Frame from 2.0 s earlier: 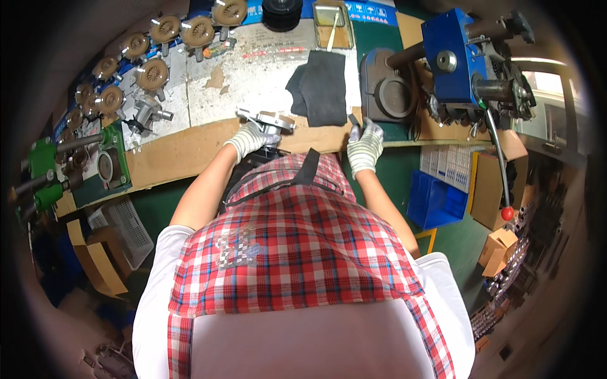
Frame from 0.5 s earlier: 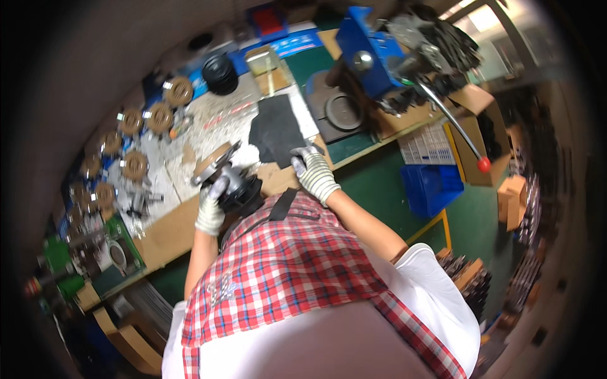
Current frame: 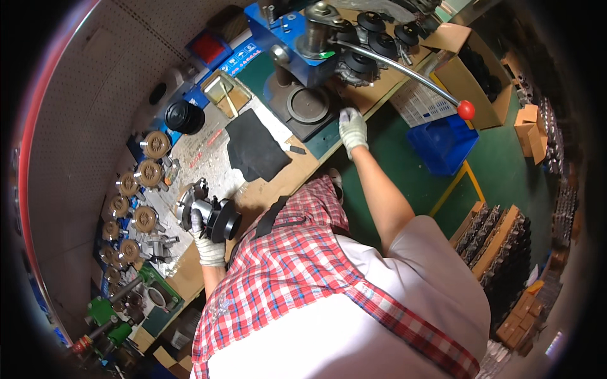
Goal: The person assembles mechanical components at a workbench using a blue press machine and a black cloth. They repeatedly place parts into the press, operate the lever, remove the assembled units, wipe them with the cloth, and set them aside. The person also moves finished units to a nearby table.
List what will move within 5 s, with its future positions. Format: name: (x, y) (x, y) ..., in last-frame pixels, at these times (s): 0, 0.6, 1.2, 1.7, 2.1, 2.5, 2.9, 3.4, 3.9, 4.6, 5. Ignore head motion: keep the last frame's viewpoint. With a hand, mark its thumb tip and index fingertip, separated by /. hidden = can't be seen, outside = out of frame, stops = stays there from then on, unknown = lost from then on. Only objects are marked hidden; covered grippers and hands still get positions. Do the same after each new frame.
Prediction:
metal water pump with black pulley: (211, 214) (222, 222) (222, 209) (214, 209) (207, 229) (215, 238) (215, 237) (211, 226) (204, 222) (183, 221) (196, 219)
metal file with red handle: hidden hidden (369, 113) (293, 168) (258, 185) (251, 181) (255, 188) (256, 187) (247, 187) (287, 131) (259, 132)
left hand: (192, 212)/(201, 199) (207, 223)/(219, 210) (222, 208)/(207, 195) (213, 211)/(202, 192) (210, 231)/(197, 216) (221, 239)/(201, 228) (217, 237)/(203, 229) (213, 226)/(203, 219) (206, 222)/(199, 219) (186, 220)/(181, 215) (192, 225)/(186, 202)
right hand: (342, 109)/(344, 110) (319, 71)/(321, 71) (363, 108)/(358, 113) (294, 195)/(288, 172) (244, 207)/(238, 195) (221, 207)/(218, 202) (244, 209)/(231, 203) (247, 209)/(238, 197) (238, 209)/(232, 196) (285, 149)/(273, 136) (256, 182)/(240, 153)

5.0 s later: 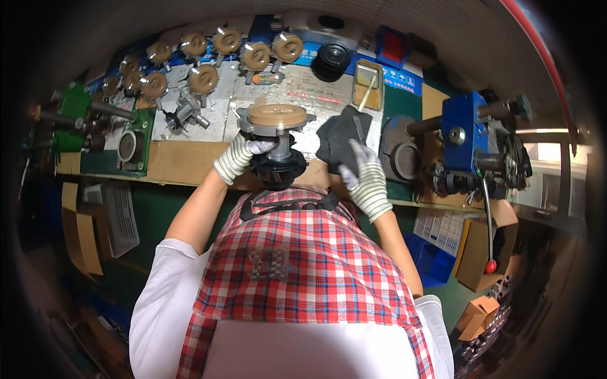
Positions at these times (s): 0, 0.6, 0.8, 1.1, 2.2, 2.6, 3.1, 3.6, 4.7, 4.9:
metal water pump with black pulley: (277, 142) (401, 205) (450, 227) (463, 208) (441, 271) (333, 327) (270, 373) outside outside outside
metal water pump with black pulley: hidden (476, 181) (476, 181) (476, 181) (456, 249) (349, 323) (281, 366) outside outside outside
metal water pump with black pulley: hidden (453, 181) (453, 181) (453, 181) (448, 204) (412, 247) (359, 337) (349, 374) (277, 356) (267, 361)
left hand: (275, 145)/(279, 119) (384, 175)/(384, 200) (359, 174)/(355, 183) (315, 183)/(312, 187) (441, 201)/(437, 202) (407, 238)/(409, 243) (359, 328)/(354, 332) (355, 366)/(351, 364) (282, 359)/(280, 352) (275, 363)/(272, 356)
right hand: (342, 171)/(356, 142) (406, 203)/(413, 195) (453, 220)/(457, 221) (467, 208)/(471, 206) (432, 264)/(443, 255) (329, 320)/(338, 327) (264, 362)/(271, 367) outside outside outside

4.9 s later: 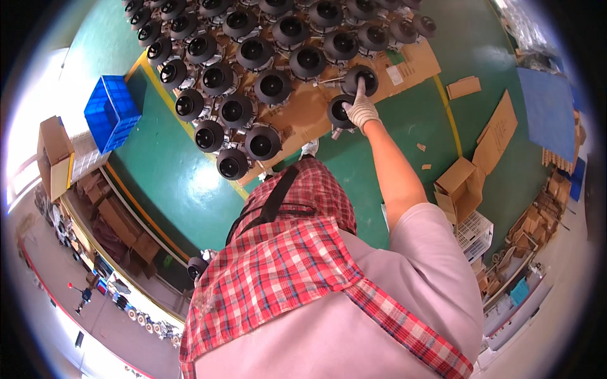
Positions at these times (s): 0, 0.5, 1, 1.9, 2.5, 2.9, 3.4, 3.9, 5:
metal water pump with black pulley: (342, 112) (339, 120) (311, 117) (298, 123) stops
metal water pump with black pulley: (359, 81) (356, 85) (359, 89) (359, 89) (355, 88) (328, 98) stops
metal water pump with black pulley: (198, 268) (188, 247) (196, 250) (203, 244) (206, 244) (206, 248) (187, 215) (293, 139) (348, 81)
left hand: (192, 263)/(199, 256) (186, 259)/(194, 254) (191, 255)/(199, 250) (199, 250)/(206, 245) (204, 250)/(212, 245) (202, 257)/(209, 251) (182, 229)/(184, 221) (284, 156)/(272, 136) (276, 259)/(270, 261)
right hand: (345, 103)/(361, 79) (339, 111)/(351, 78) (317, 113)/(333, 108) (300, 124)/(317, 123) (369, 79)/(385, 84) (334, 92)/(348, 91) (333, 86)/(348, 89) (301, 160)/(318, 108) (344, 94)/(351, 93)

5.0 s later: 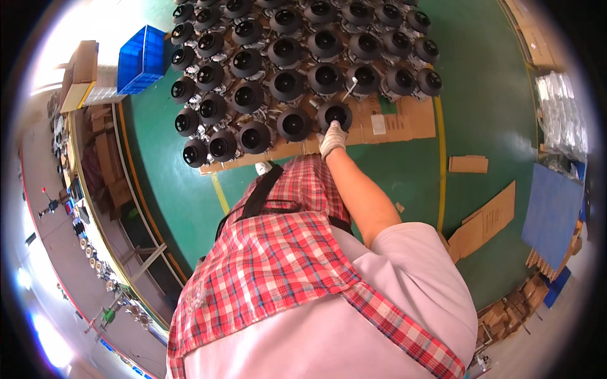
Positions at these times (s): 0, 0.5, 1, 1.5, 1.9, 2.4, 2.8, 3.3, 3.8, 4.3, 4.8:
metal water pump with black pulley: hidden hidden (61, 168) (61, 168) (61, 168) (61, 168) (61, 168) (63, 168) (69, 166) (57, 167) (72, 178)
metal water pump with black pulley: hidden hidden (59, 152) (59, 152) (59, 152) (59, 152) (59, 152) (59, 152) (60, 153) (58, 159) (75, 159)
metal water pump with black pulley: hidden hidden (60, 138) (60, 138) (60, 138) (60, 138) (66, 135) (63, 139) (63, 143) (56, 148) (67, 165)
left hand: (210, 251)/(205, 251) (205, 240)/(204, 238) (188, 266)/(190, 268) (139, 212)/(144, 211) (112, 197)/(115, 199) (91, 179)/(95, 180) (69, 170)/(74, 168) (69, 171)/(71, 167) (76, 167)/(81, 161) (66, 168)/(71, 169) (83, 174)/(92, 172)
right hand: (326, 128)/(335, 129) (345, 124)/(339, 132) (169, 101)/(180, 88) (97, 137)/(98, 133) (74, 131)/(77, 126) (58, 134)/(60, 132) (64, 134)/(67, 127) (64, 139)/(62, 139) (63, 147)/(63, 149) (59, 149)/(61, 152) (70, 166)/(71, 168)

